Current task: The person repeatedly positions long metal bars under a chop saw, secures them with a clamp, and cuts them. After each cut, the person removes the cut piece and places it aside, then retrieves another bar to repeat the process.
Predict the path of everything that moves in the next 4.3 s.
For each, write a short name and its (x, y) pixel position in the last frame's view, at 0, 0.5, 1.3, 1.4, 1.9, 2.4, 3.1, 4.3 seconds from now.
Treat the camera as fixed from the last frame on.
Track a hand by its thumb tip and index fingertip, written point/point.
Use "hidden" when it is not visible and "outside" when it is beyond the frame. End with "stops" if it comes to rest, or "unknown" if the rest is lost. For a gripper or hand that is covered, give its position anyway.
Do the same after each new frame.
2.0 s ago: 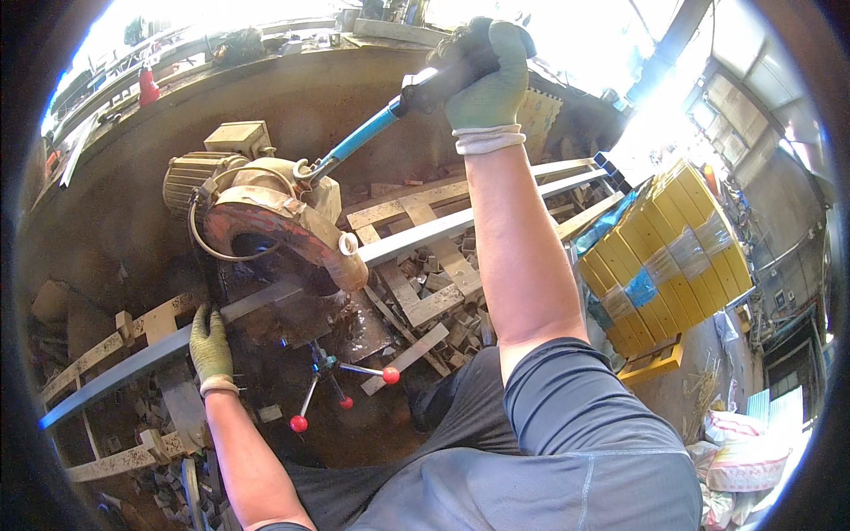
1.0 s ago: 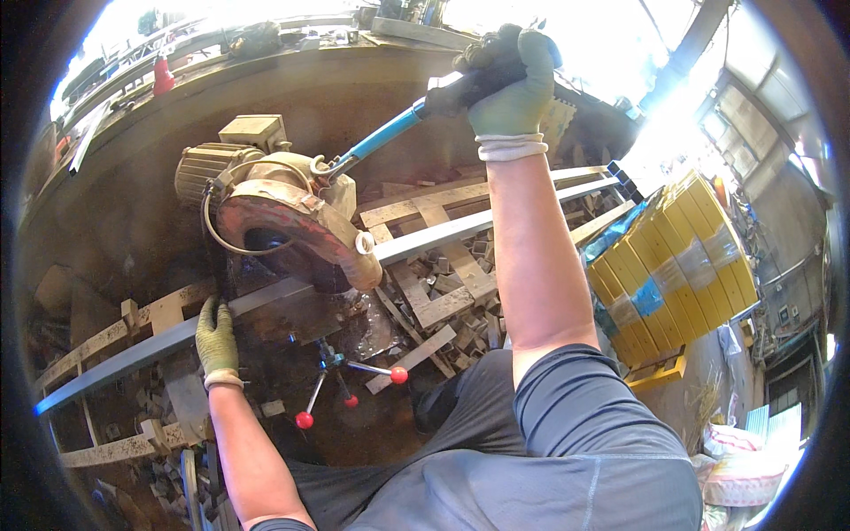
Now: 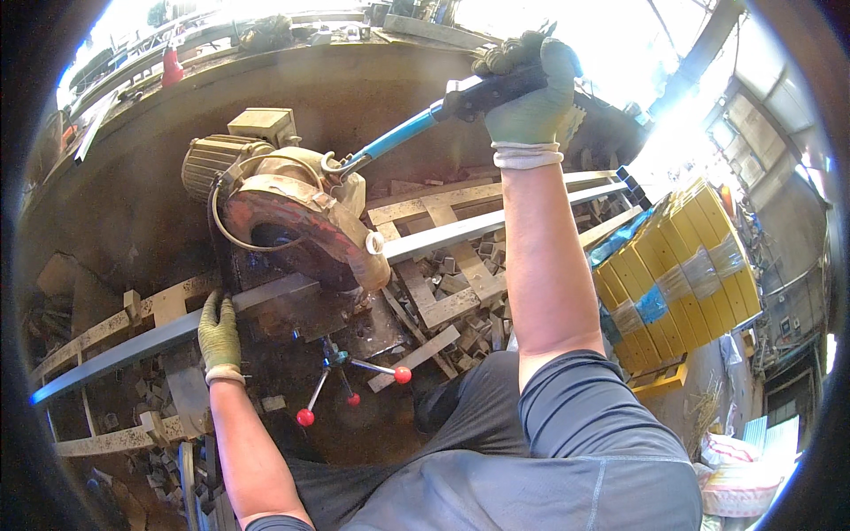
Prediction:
chop saw head with blue lever: (304, 215) (301, 215) (274, 194) (252, 189) (266, 170) (247, 173) stops
long square metal bar: (166, 335) (166, 333) (166, 334) (161, 338) (161, 330) (149, 339) (151, 349) (151, 349)
left hand: (225, 300)/(216, 292) (226, 298)/(218, 291) (230, 297)/(224, 290) (232, 296)/(228, 289) (226, 293)/(223, 289) (229, 297)/(225, 293) (328, 382)/(314, 387) (383, 411)/(372, 397)
right hand: (559, 46)/(527, 40) (563, 55)/(533, 49) outside outside outside (304, 52)/(311, 44) (368, 362)/(372, 362) (377, 363)/(378, 356)

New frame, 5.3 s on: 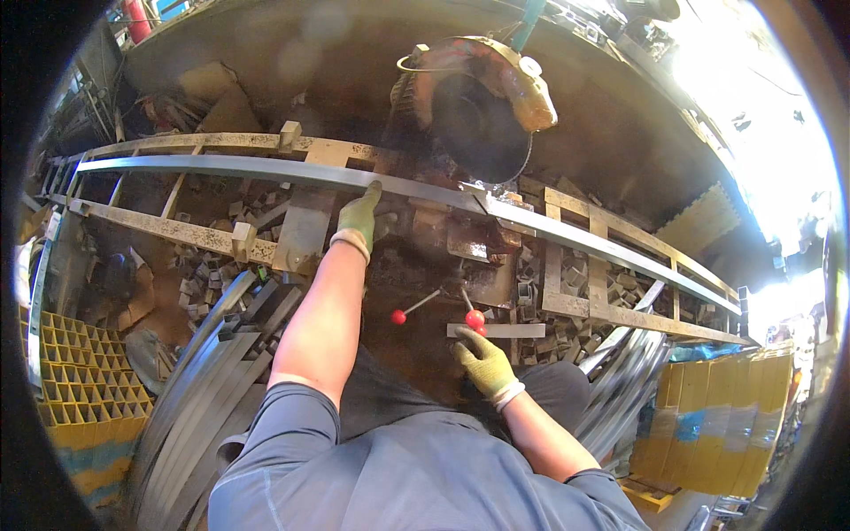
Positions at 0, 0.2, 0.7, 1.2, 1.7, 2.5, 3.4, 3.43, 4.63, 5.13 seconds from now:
long square metal bar: (286, 169) (290, 166) (308, 164) (252, 178) (252, 189) (226, 206) (169, 285) (173, 295) (210, 405) (202, 404)
left hand: (377, 182)/(383, 195) (390, 182)/(393, 199) (402, 175)/(394, 189) (421, 207)/(413, 211) (261, 180)/(273, 179) (160, 213)/(185, 171) (194, 481)/(153, 363) (202, 491)/(161, 380) (203, 428)/(204, 411) (184, 425)/(188, 417)
right hand: (457, 347)/(460, 331) (461, 345)/(462, 333) (475, 336)/(479, 324) (477, 237)/(479, 205) (470, 251)/(472, 221) (468, 261)/(480, 229) (480, 264)/(505, 238) (479, 265)/(505, 239) (395, 315)/(382, 281) (311, 355)/(280, 339)

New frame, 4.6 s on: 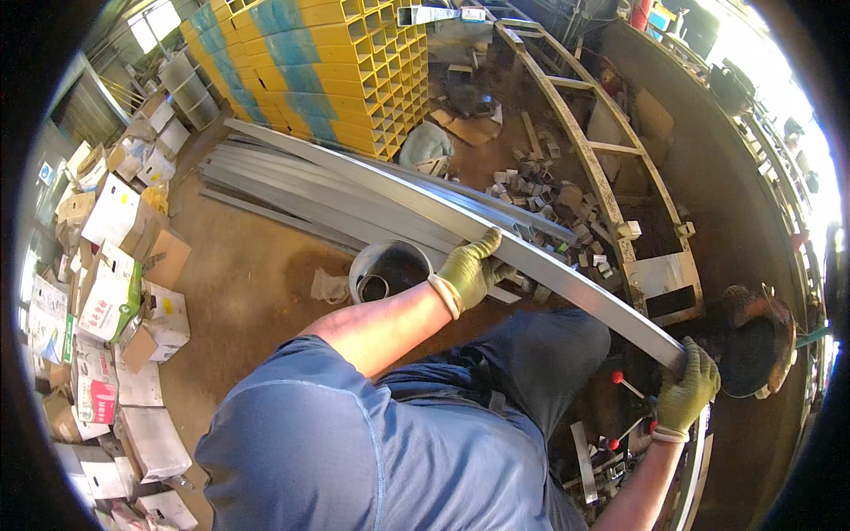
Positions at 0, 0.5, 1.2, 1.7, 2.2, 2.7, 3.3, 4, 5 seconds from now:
long square metal bar: (465, 227) (436, 217) (438, 203) (438, 203) (438, 203) hidden hidden hidden hidden
long square metal bar: (691, 478) (691, 478) (691, 478) (691, 478) (691, 478) (691, 478) (710, 526) (713, 504) (718, 523)
left hand: (494, 229)/(500, 227) (439, 203)/(444, 206) (511, 214)/(514, 221) (463, 208)/(461, 211) (520, 254)/(525, 249) (672, 395)/(690, 391) (682, 445)/(699, 435) (685, 454)/(692, 445) (681, 402)/(701, 409)
right hand: (673, 359)/(691, 339) (616, 316)/(627, 288) (593, 291)/(602, 270) (626, 408)/(633, 398) (622, 429)/(631, 421) (668, 475)/(668, 471) (682, 475)/(682, 466) (682, 492)/(682, 479) (685, 467)/(680, 455)

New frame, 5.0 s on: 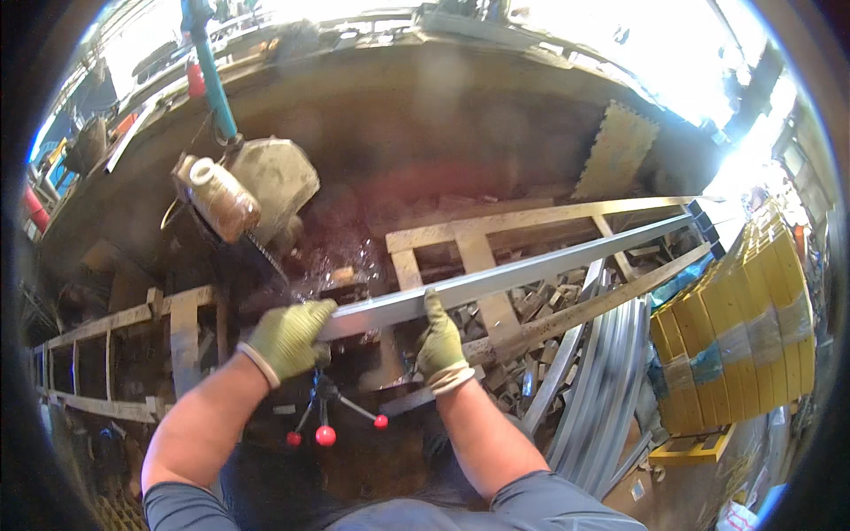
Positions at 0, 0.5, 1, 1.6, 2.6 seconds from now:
long square metal bar: (531, 271) (412, 288) (373, 287) (310, 306) (236, 326)
left hand: (319, 344)/(331, 305) (213, 331)/(214, 306) (165, 340)/(172, 313) (241, 335)/(241, 301) (202, 333)/(209, 315)
right hand: (429, 293)/(415, 294) (415, 288)/(404, 291) (432, 276)/(436, 260) (431, 278)/(429, 264) (428, 280)/(421, 268)

